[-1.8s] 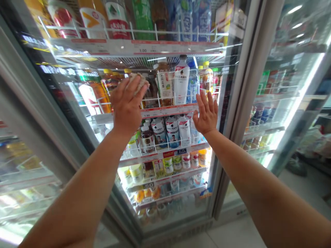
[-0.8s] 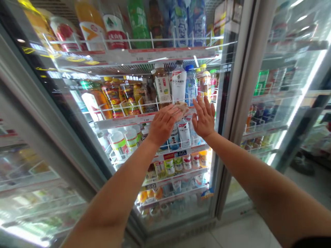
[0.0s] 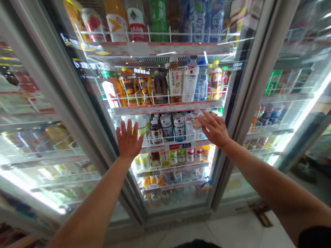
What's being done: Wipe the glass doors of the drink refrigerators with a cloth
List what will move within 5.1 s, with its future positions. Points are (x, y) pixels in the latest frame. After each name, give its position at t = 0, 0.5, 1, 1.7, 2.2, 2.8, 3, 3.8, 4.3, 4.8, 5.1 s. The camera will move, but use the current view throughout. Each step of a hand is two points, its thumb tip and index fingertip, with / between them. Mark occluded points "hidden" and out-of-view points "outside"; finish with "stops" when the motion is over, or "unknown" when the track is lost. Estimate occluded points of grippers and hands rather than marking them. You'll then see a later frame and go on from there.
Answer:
small beige cloth: (199, 122) (196, 117) (192, 127) (190, 125) (178, 132) (163, 138) (159, 144) (174, 144) (185, 146) (203, 134) (206, 139)
right hand: (204, 128)/(198, 120) (197, 127)/(193, 117) (196, 132)/(192, 124) (193, 132)/(189, 125) (182, 136)/(174, 130) (168, 142)/(160, 138) (162, 146)/(155, 142) (179, 146)/(171, 143) (190, 146)/(182, 143) (208, 138)/(201, 133) (209, 141)/(202, 138)

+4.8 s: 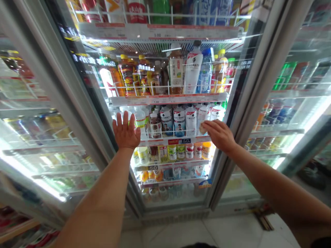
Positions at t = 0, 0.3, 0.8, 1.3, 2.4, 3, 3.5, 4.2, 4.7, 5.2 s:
small beige cloth: (204, 128) (206, 134) (209, 111) (200, 105) (168, 113) (156, 121) (148, 98) (180, 98) (203, 103) (188, 110)
right hand: (208, 132)/(201, 127) (210, 136)/(202, 132) (212, 117)/(207, 109) (204, 111)/(197, 101) (174, 120)/(166, 113) (162, 122)/(152, 117) (154, 105)/(143, 98) (187, 105)/(177, 96) (207, 109)/(202, 99) (194, 112)/(186, 106)

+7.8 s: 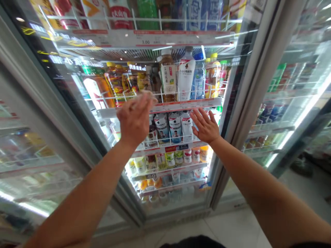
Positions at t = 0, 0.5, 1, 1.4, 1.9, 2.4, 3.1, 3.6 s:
small beige cloth: (146, 100) (149, 108) (136, 108) (136, 115) (137, 138) (156, 146) (128, 91) (162, 98)
left hand: (145, 112)/(151, 99) (141, 115)/(150, 105) (134, 120)/(141, 112) (133, 130)/(142, 121) (136, 150)/(144, 143) (146, 150)/(158, 145) (131, 108)/(135, 96) (151, 105)/(163, 97)

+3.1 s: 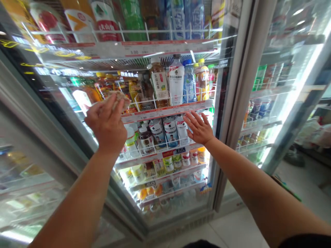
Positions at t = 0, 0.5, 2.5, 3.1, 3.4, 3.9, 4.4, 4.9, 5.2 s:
small beige cloth: (119, 101) (154, 105) hidden (142, 156) (153, 155) (142, 126) (151, 108) (162, 114) (152, 104)
left hand: (123, 118)/(127, 105) (144, 113)/(155, 103) unknown

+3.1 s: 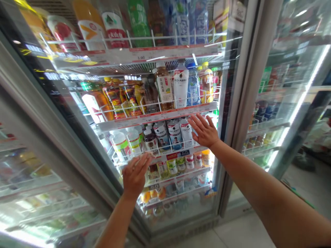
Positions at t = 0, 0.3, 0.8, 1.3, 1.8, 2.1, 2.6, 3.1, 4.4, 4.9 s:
small beige cloth: (147, 158) (159, 158) (149, 128) (157, 111) (168, 116) (158, 107) (140, 119) hidden (159, 158) (162, 145)
left hand: (144, 168)/(154, 160) (151, 163)/(162, 155) (147, 142)/(156, 132) (152, 122)/(162, 112) (159, 120)/(170, 114) (148, 114)/(158, 105) (130, 126)/(140, 118) unknown

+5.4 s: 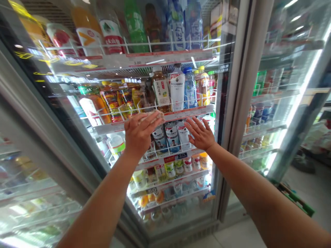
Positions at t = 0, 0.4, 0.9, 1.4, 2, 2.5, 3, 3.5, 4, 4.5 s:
small beige cloth: (158, 116) (149, 111) (138, 117) (140, 124) (121, 124) (154, 117) (174, 94) (187, 108) (197, 128) (213, 107)
left hand: (151, 127)/(163, 120) (144, 120)/(155, 113) (133, 130)/(140, 119) (133, 135)/(139, 127) (132, 136)/(118, 126) (133, 132)/(122, 116) stops
right hand: (189, 134)/(185, 124) (189, 134)/(185, 124) (189, 134)/(185, 124) (189, 134)/(183, 124) (129, 137)/(121, 133) (164, 123)/(154, 118) (179, 107)/(168, 103) (193, 115)/(184, 112) (202, 136)/(196, 134) (214, 120)/(206, 112)

